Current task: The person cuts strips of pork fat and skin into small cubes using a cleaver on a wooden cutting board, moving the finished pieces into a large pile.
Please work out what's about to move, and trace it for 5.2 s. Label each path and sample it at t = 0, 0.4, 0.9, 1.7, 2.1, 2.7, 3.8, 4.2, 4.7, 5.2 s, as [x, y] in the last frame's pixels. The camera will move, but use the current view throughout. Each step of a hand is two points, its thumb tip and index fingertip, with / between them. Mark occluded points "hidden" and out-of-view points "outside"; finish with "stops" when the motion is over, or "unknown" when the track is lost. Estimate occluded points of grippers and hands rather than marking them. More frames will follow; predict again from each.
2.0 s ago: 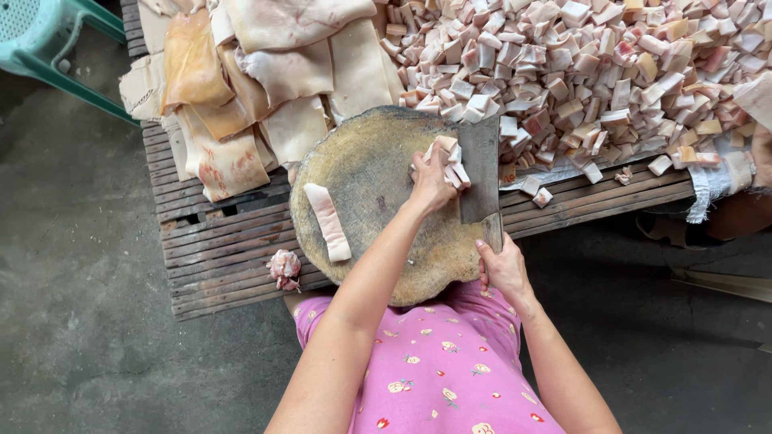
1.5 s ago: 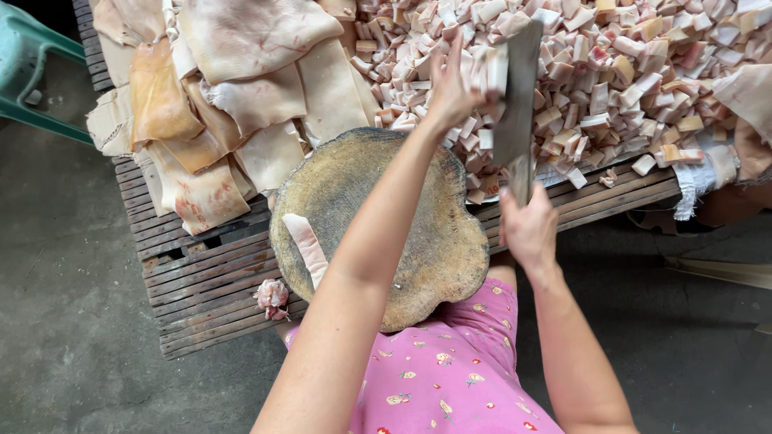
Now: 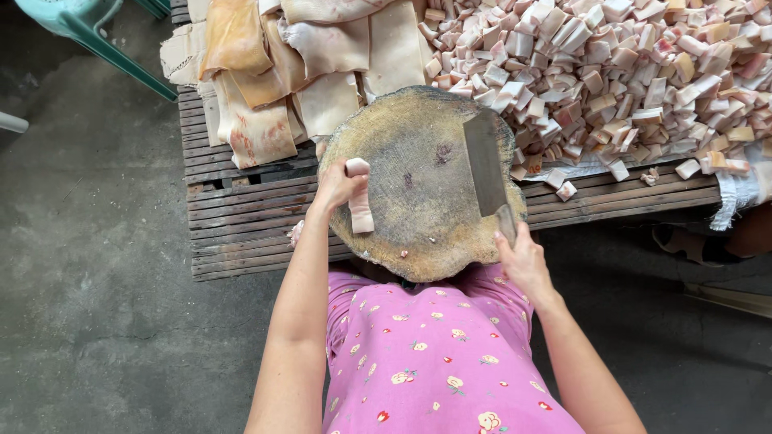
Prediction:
steel cleaver: [489, 175] [495, 175] [478, 111] [459, 117] [461, 119] [451, 143] [416, 162] [428, 136] [517, 159] [519, 158]
long pale strip of pork fat: [359, 197] [438, 166] [423, 184] [420, 187] [417, 186] [416, 185] [417, 183] [413, 193] hidden hidden
small bunch of pork fat cubes: hidden hidden hidden hidden hidden hidden [456, 142] [456, 142] [456, 144] [460, 80]
left hand: [368, 178]/[357, 165] [410, 190]/[416, 177] [401, 189]/[388, 180] [398, 190]/[393, 187] [401, 186]/[397, 183] [405, 185]/[403, 182] [407, 178]/[403, 177] [411, 193]/[411, 184] [462, 171]/[451, 130] [478, 107]/[470, 99]
right hand: [496, 231]/[508, 222] [502, 239]/[510, 233] [489, 207]/[504, 202] [465, 202]/[481, 196] [476, 193]/[489, 196] [466, 204]/[478, 206] [447, 226]/[459, 223] [453, 187]/[456, 195] [519, 218]/[528, 225] [516, 217]/[526, 224]

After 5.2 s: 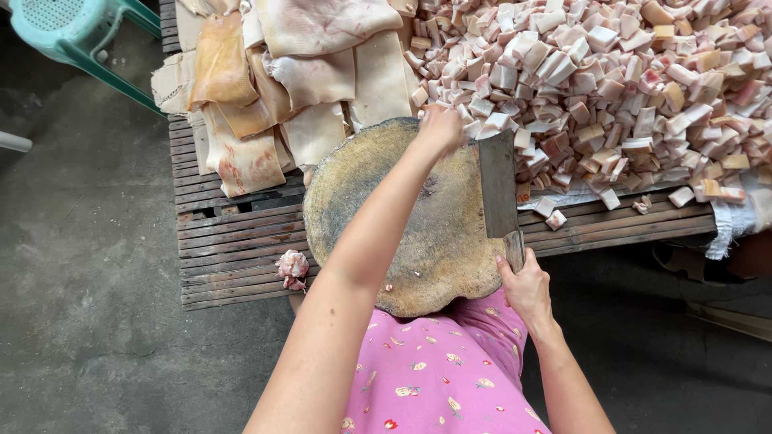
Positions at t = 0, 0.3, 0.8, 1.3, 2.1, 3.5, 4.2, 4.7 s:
steel cleaver: [499, 195] [502, 195] [466, 203] [484, 260] [496, 193] [417, 181] [419, 170] [453, 181]
small bunch of pork fat cubes: [440, 117] [490, 40] hidden hidden hidden hidden hidden hidden
large pink slab of pork skin: [326, 23] [326, 23] [326, 23] [332, 56] [397, 198] [386, 214] [391, 218] [386, 228]
left hand: [461, 141]/[453, 133] [477, 49]/[464, 12] [331, 101]/[320, 74] [333, 63]/[339, 39] [366, 184]/[374, 189] [384, 177]/[370, 144] [369, 185]/[380, 176] [369, 218]/[372, 205]
right hand: [497, 256]/[509, 261] [499, 254]/[511, 261] [474, 262]/[491, 260] [487, 331]/[509, 324] [497, 253]/[504, 260] [435, 241]/[452, 234] [438, 226]/[454, 227] [457, 270]/[476, 255]

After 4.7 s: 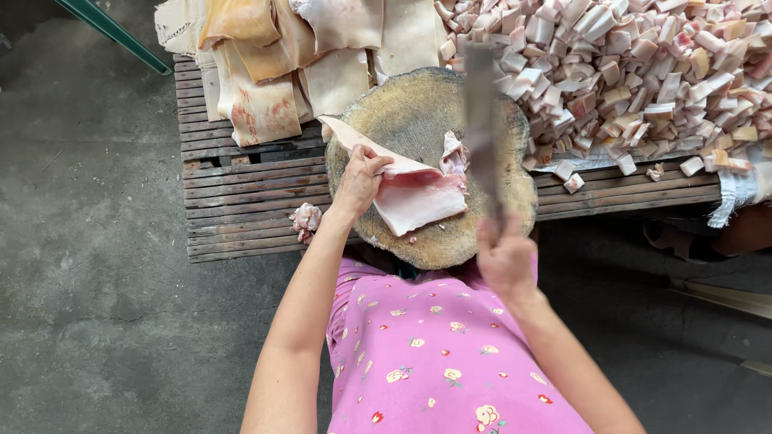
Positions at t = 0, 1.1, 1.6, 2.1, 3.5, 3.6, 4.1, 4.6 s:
steel cleaver: [482, 133] [470, 151] [519, 157] [534, 159] [511, 83] [517, 83] [467, 162] [472, 157]
large pink slab of pork skin: [404, 184] [390, 171] [372, 170] [366, 180] stops
ragged pink pork trimming: [454, 157] [454, 157] [454, 157] [460, 148] [453, 166] [454, 167] [437, 163] [440, 161]
left hand: [387, 173]/[390, 160] [370, 138]/[377, 122] [434, 184]/[421, 181] [441, 153]/[425, 151] [435, 161]/[425, 158] [433, 164]/[425, 157] [417, 160]/[415, 157] [422, 158]/[423, 153]
right hand: [481, 224]/[499, 210] [490, 216]/[503, 212] [523, 220]/[535, 218] [527, 222]/[535, 226] [512, 186]/[527, 180] [504, 189]/[519, 187] [484, 225]/[500, 221] [487, 218]/[506, 211]

